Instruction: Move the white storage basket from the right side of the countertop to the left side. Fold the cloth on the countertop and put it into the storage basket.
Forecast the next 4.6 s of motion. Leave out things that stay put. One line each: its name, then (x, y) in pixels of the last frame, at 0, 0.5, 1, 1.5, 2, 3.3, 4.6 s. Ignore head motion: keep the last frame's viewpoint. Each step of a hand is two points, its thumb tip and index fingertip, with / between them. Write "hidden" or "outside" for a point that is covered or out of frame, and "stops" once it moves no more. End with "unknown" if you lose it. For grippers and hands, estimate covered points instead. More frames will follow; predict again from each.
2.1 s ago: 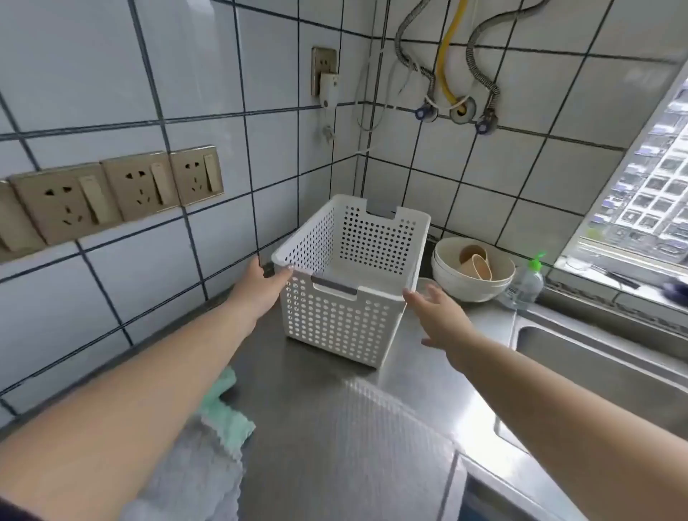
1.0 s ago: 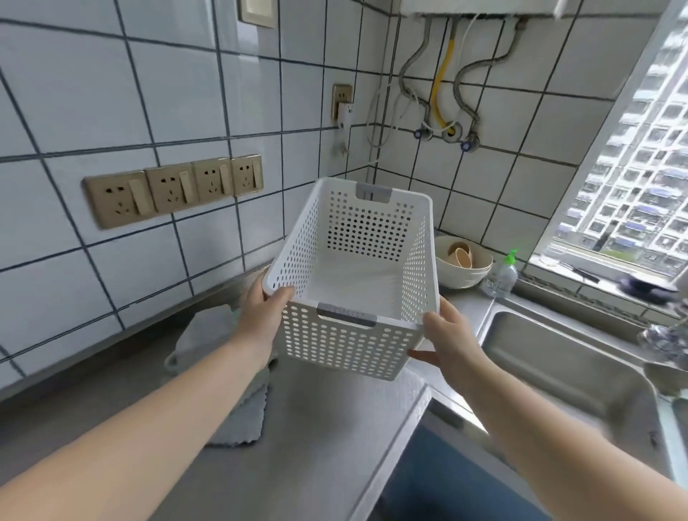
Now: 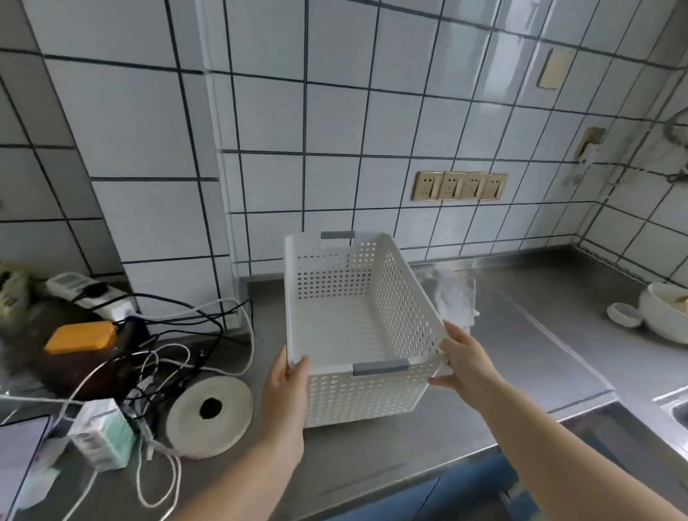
white perforated storage basket: (357, 328) (308, 312) (295, 294) (292, 287) (284, 284) hidden hidden
left hand: (308, 356)/(312, 340) (270, 341)/(270, 323) (259, 320)/(260, 305) (256, 311)/(256, 298) (250, 292)/(233, 265) unknown
right hand: (444, 349)/(434, 321) (385, 319)/(383, 308) (368, 293)/(365, 289) (364, 288)/(362, 284) (357, 288)/(377, 288) unknown

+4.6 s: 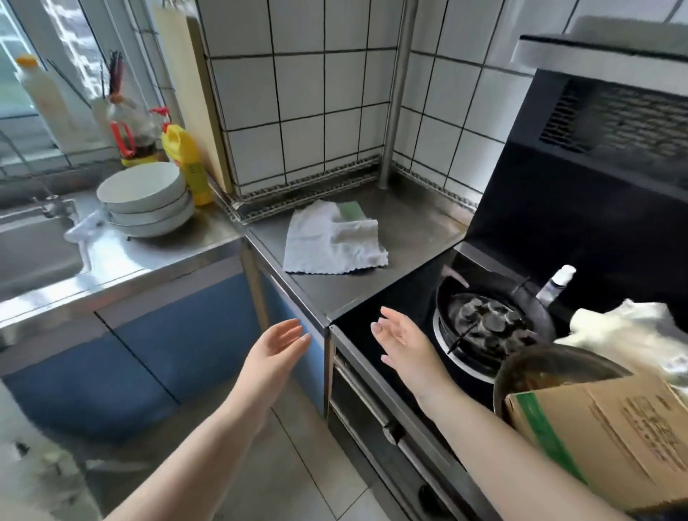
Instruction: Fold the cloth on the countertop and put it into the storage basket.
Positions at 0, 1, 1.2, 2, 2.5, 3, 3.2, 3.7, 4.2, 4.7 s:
purple and grey cloth: (331, 243) (331, 243) (330, 240) (339, 191) (350, 131) (286, 230) (282, 250) (295, 257) (303, 261) (301, 253)
left hand: (309, 335)/(304, 317) (298, 266)/(309, 262) (299, 266)/(308, 268) (315, 143)/(323, 144) (301, 80)/(307, 79) (253, 198)/(248, 197) (248, 222)/(246, 224) (278, 213)/(270, 216) (290, 216)/(282, 219) (286, 220)/(295, 218)
right hand: (372, 323)/(377, 306) (350, 269)/(348, 258) (350, 271)/(346, 261) (380, 187)/(381, 184) (381, 115)/(379, 111) (313, 245)/(307, 241) (305, 269)/(303, 269) (335, 263)/(336, 263) (346, 269)/(348, 270) (325, 248)/(334, 242)

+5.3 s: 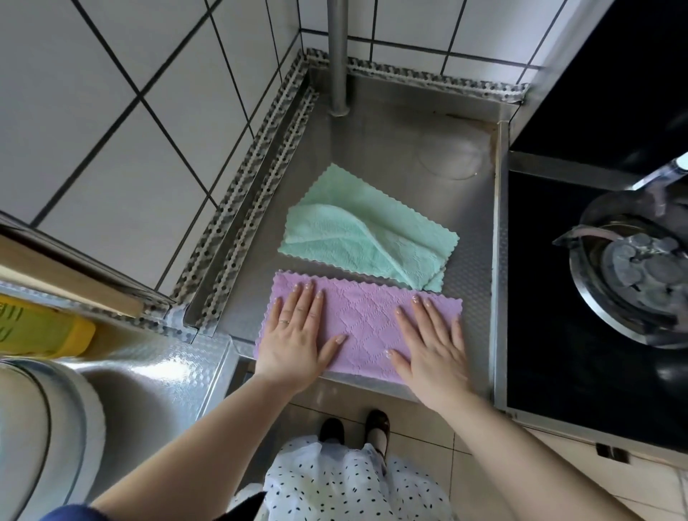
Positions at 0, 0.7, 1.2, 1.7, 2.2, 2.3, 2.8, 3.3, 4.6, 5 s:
purple and grey cloth: (360, 325) (352, 335) (323, 359) (314, 351) (304, 357) (296, 336) (298, 304) (290, 295) (253, 319) (239, 322)
left hand: (341, 333)/(315, 293) (350, 376)/(357, 373) (272, 362)/(285, 363) (284, 386)/(318, 359) (287, 382)/(302, 352) (285, 378)/(293, 342) (283, 304)/(270, 296) (304, 310)/(296, 281) (250, 333)/(236, 305) (276, 328)/(259, 315)
right hand: (391, 349)/(404, 312) (370, 295)/(363, 296) (362, 333)/(361, 331) (402, 395)/(349, 368) (375, 384)/(345, 362) (358, 356)/(358, 367) (345, 277)/(352, 296) (319, 302)/(318, 274) (292, 332)/(289, 321) (316, 314)/(309, 301)

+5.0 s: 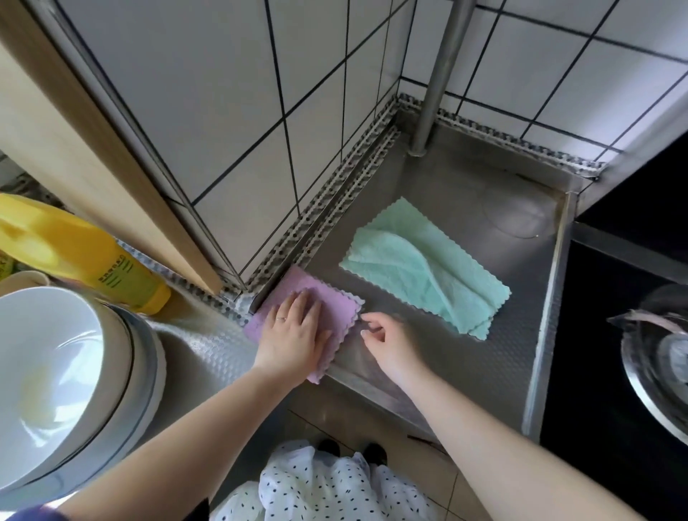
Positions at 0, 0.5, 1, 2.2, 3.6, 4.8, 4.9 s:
green and pink cloth: (426, 269) (426, 261) (456, 253) (477, 284) (463, 318) (449, 318) (451, 319)
left hand: (327, 334)/(310, 318) (400, 297)/(406, 279) (433, 239)/(426, 233) (409, 294)/(403, 291) (389, 267)/(393, 256) (433, 365)/(437, 363) (430, 368)/(437, 366)
right hand: (365, 330)/(359, 317) (426, 309)/(429, 296) (492, 246)/(494, 242) (556, 346)/(547, 337) (539, 305)/(542, 289) (463, 301)/(448, 295) (465, 299)/(449, 291)

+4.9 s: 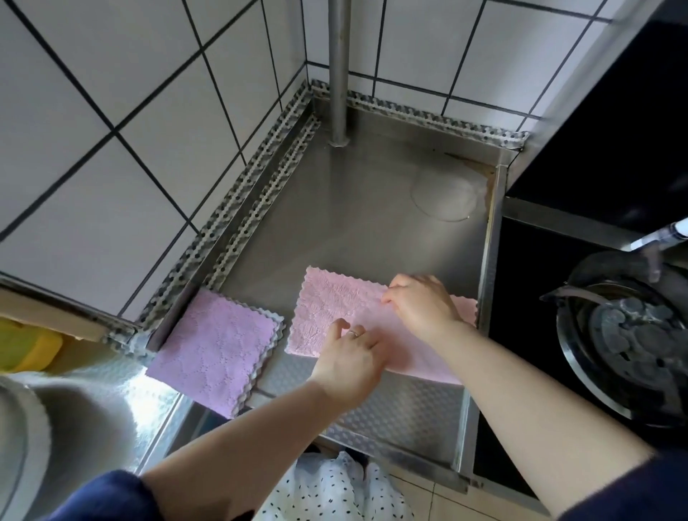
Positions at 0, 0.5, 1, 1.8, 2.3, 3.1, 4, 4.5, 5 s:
green and pink cloth: (376, 323) (366, 365) (358, 379) (372, 348) (368, 337) (368, 336) (335, 344) (222, 350) (221, 355)
left hand: (363, 378)/(368, 375) (299, 359)/(316, 357) (304, 418)/(336, 388) (327, 348)/(323, 352) (329, 326)/(325, 337) (363, 346)/(348, 299) (304, 313)/(306, 295) (172, 323)/(189, 295) (210, 355)/(223, 324)
right hand: (393, 298)/(378, 290) (405, 362)/(401, 371) (402, 472)/(379, 409) (420, 359)/(413, 374) (419, 331)/(415, 338) (372, 345)/(392, 304) (372, 345)/(370, 348) (254, 353)/(260, 341) (244, 359)/(271, 313)

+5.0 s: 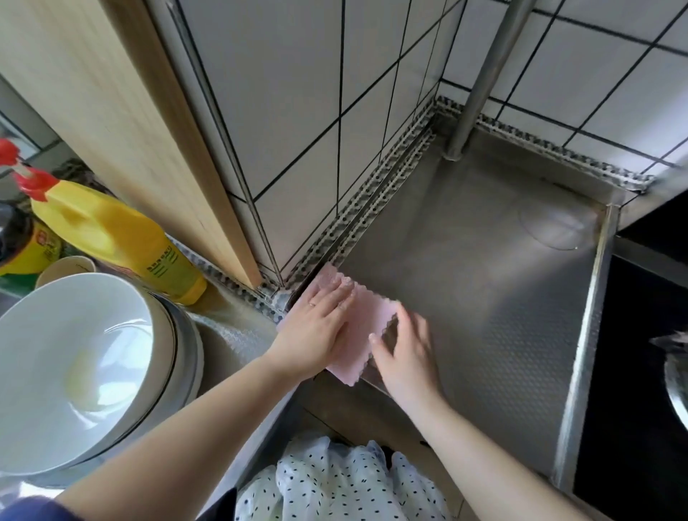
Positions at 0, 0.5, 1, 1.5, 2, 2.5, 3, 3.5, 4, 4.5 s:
green and pink cloth: (349, 324) (346, 324) (337, 323) (341, 325) (455, 410) outside outside outside hidden hidden
left hand: (345, 322)/(351, 298) (347, 318)/(347, 284) (284, 326)/(274, 305) (302, 323)/(284, 322) (441, 379)/(444, 364) outside outside unknown
right hand: (372, 333)/(397, 297) (347, 347)/(358, 305) (368, 339)/(367, 331) (355, 319)/(368, 323) (494, 419)/(489, 401) outside outside unknown

